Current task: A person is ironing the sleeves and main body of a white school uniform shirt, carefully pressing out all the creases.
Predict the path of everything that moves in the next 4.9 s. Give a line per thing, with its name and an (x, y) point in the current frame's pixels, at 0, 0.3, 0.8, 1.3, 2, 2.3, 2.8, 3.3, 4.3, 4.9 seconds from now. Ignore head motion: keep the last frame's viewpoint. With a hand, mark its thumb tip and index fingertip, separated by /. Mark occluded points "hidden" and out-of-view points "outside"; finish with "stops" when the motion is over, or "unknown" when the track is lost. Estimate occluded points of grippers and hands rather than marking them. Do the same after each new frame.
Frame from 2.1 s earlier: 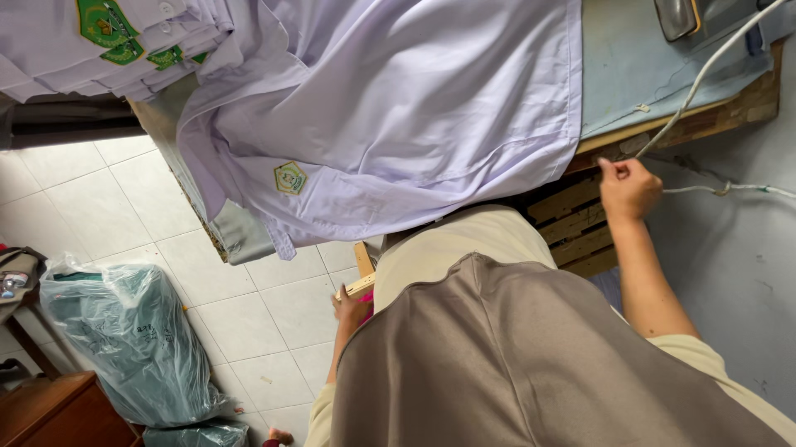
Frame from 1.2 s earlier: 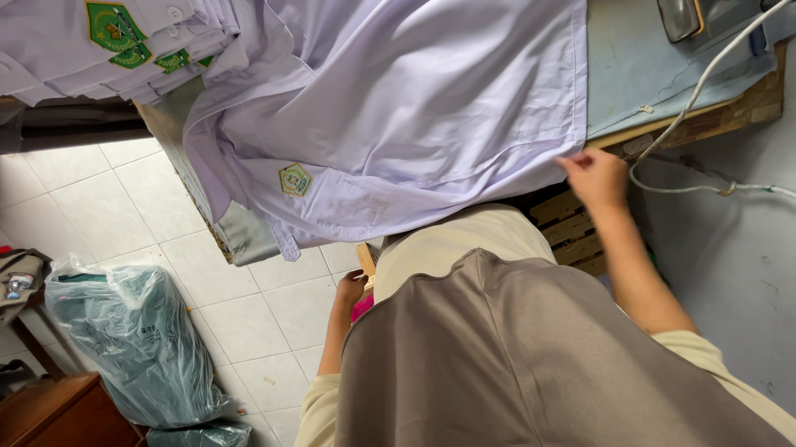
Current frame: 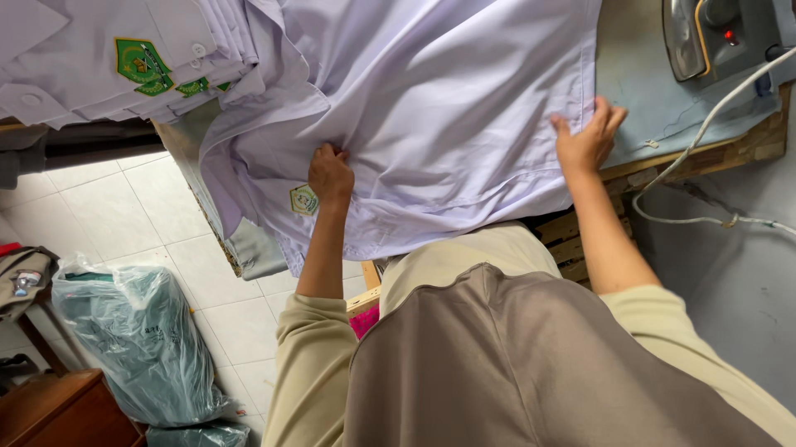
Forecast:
white school uniform shirt: (417, 109) (409, 91) (394, 87) (392, 103) (384, 106) (394, 115) (400, 112) (389, 100) (369, 96) (341, 101)
gray electric iron: (718, 35) (718, 35) (718, 35) (718, 35) (718, 35) (718, 35) (718, 35) (718, 35) (507, 95) (448, 131)
left hand: (341, 154)/(336, 156) (304, 122)/(301, 127) (349, 133)/(336, 121) (387, 208)/(383, 186) (390, 216)/(386, 202) (371, 203)/(360, 176) (330, 187)/(323, 187) (317, 193)/(321, 187) (292, 206)/(289, 205) (276, 201)/(270, 213)
right hand: (554, 114)/(596, 100) (556, 57)/(570, 62) (534, 121)/(543, 121) (557, 199)/(561, 202) (554, 198)/(564, 206) (551, 193)/(565, 193) (536, 196)/(539, 198) (660, 81)/(676, 81) (497, 97)/(543, 78) (464, 155)/(497, 123)

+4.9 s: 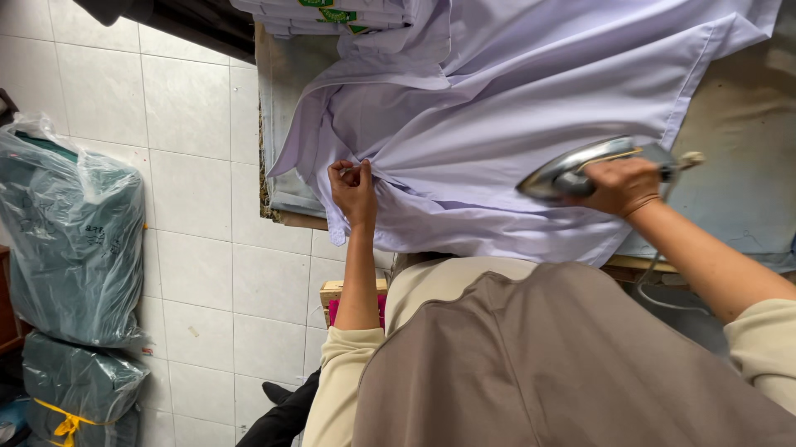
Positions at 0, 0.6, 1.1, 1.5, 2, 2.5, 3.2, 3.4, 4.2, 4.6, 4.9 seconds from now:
white school uniform shirt: (491, 99) (493, 102) (493, 102) (495, 102) (501, 97) (513, 89) stops
gray electric iron: (595, 174) (471, 167) (522, 189) (429, 157) (509, 192) (529, 188) (610, 187) (628, 159) (688, 129) (648, 167) (682, 114)
left hand: (364, 161)/(352, 169) (370, 159)/(362, 160) (332, 183)/(326, 179) (310, 200)/(307, 197) (315, 206)/(313, 204) (375, 170)/(372, 169) (466, 181)/(472, 143) (467, 182)/(471, 141) (479, 180)/(471, 140) (482, 188)/(476, 147) (481, 213)/(488, 175)
right hand: (556, 197)/(600, 183) (440, 186)/(469, 172) (493, 206)/(524, 196) (396, 174)/(424, 157) (478, 203)/(510, 191) (499, 204)/(532, 191) (575, 192)/(618, 197) (595, 156)/(642, 157) (660, 110)/(711, 126) (613, 182)/(655, 172) (656, 103)/(705, 113)

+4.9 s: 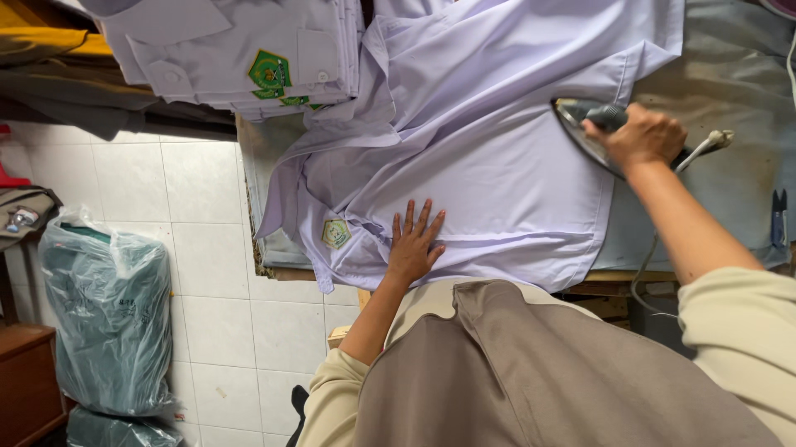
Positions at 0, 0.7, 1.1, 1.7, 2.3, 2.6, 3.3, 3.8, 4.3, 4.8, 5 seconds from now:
white school uniform shirt: (466, 130) (466, 130) (467, 141) (461, 155) (486, 152) (481, 148) (494, 142) (489, 145) (491, 145) (492, 140) (492, 147)
gray electric iron: (609, 133) (680, 179) (720, 204) stops
left hand: (444, 247)/(443, 212) (314, 272)/(330, 228) (308, 254)/(330, 222) (295, 229)/(296, 228) (320, 225)/(308, 208) (303, 209)/(307, 215) (348, 196)/(332, 173) (274, 168)/(286, 160) (306, 205)/(310, 206) (278, 191)/(263, 172) (302, 233)/(339, 204)

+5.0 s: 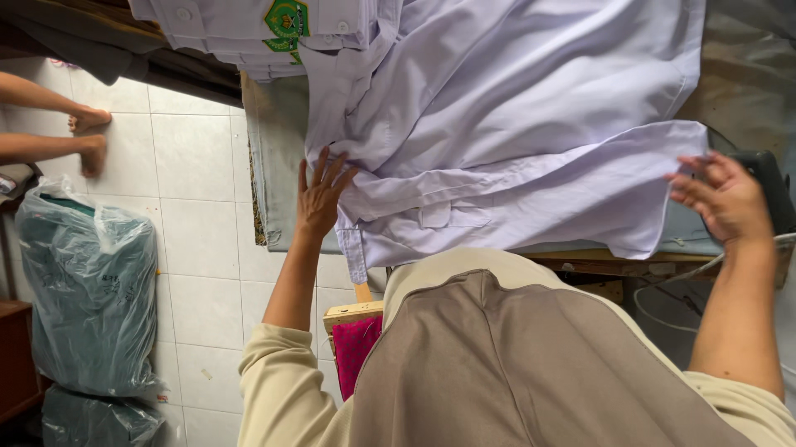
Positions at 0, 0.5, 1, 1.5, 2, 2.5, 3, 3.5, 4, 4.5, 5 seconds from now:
white school uniform shirt: (510, 122) (511, 118) (511, 99) (512, 113) (508, 137) (511, 131) (512, 122) (506, 116) (525, 109) (524, 120) (520, 126)
left hand: (316, 196)/(356, 168) (327, 174)/(337, 166) (319, 101)/(302, 87) (338, 198)/(337, 214) (338, 234)/(333, 247) (330, 203)/(328, 197) (351, 119)/(318, 108) (294, 80)/(288, 82) (367, 132)/(341, 106) (361, 170)/(365, 149) (362, 136)/(375, 120)
right hand: (686, 177)/(702, 156) (693, 157)/(693, 156) (732, 43)/(739, 51) (640, 222)/(641, 234) (672, 276)/(673, 271) (673, 271)/(680, 267) (688, 70)/(724, 65) (711, 50)/(728, 51) (605, 114)/(595, 109) (622, 246)/(621, 247) (653, 123)/(666, 117)

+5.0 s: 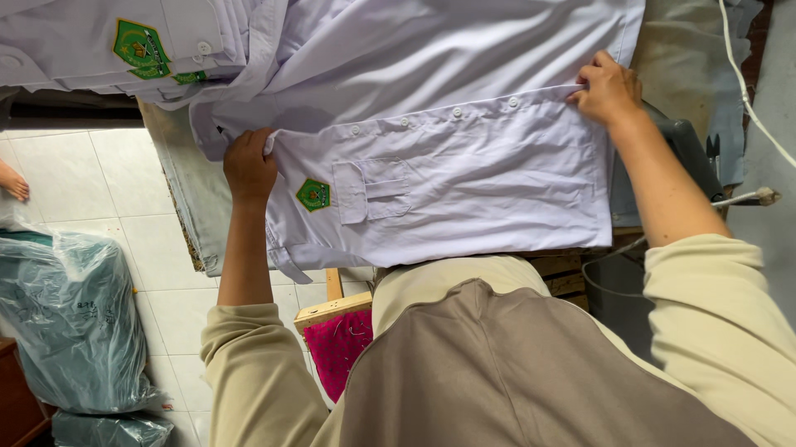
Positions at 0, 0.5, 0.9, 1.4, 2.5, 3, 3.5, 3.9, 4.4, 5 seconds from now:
white school uniform shirt: (429, 118) (435, 106) (435, 106) (433, 124) (421, 123) (421, 123) (421, 123) (417, 115) (416, 108) (416, 108)
gray electric iron: (682, 151) (682, 151) (682, 151) (682, 151) (682, 151) (682, 151) (682, 151) (682, 151) (682, 151) (568, 194)
left hand: (262, 152)/(272, 133) (279, 112)/(277, 99) (263, 210)/(241, 207) (275, 241)/(279, 256) (360, 203)/(328, 186) (337, 190)/(334, 193) (303, 311)/(293, 319) (327, 309)/(318, 311) (324, 263)/(322, 277) (336, 176)/(314, 151)
right hand: (568, 95)/(581, 87) (603, 65)/(614, 50) (600, 184)/(617, 191) (607, 228)/(611, 234) (496, 214)/(526, 172) (509, 209)/(539, 165) (520, 169)/(551, 131) (584, 90)/(583, 79) (645, 105)/(691, 98) (568, 178)/(596, 190)

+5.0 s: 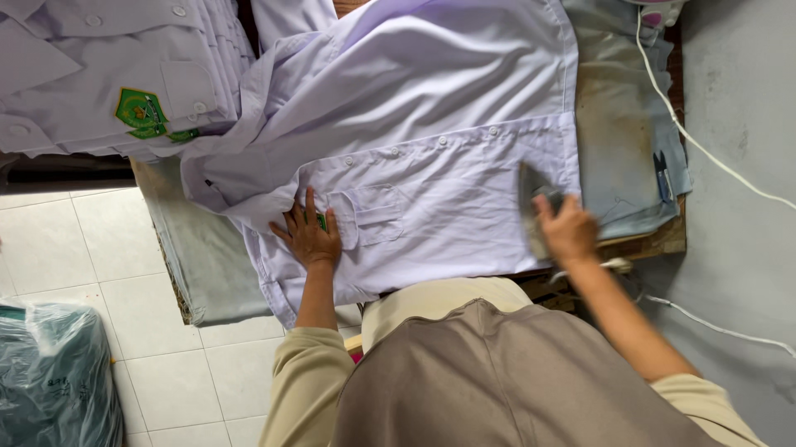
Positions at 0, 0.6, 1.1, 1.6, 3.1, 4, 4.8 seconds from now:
gray electric iron: (545, 211) (517, 169) (557, 140) (578, 138) (481, 168) (468, 155) (552, 134)
left hand: (330, 214)/(309, 192) (330, 213)/(309, 190) (329, 213)/(311, 190) (330, 212)/(312, 189) (413, 178)/(404, 146) (405, 150)/(397, 146) (406, 148)/(399, 146)
right hand: (543, 197)/(570, 206) (514, 148)/(540, 157) (547, 126)/(582, 128) (556, 155)/(586, 138) (466, 149)/(498, 152) (458, 140)/(488, 146) (533, 148)/(564, 132)

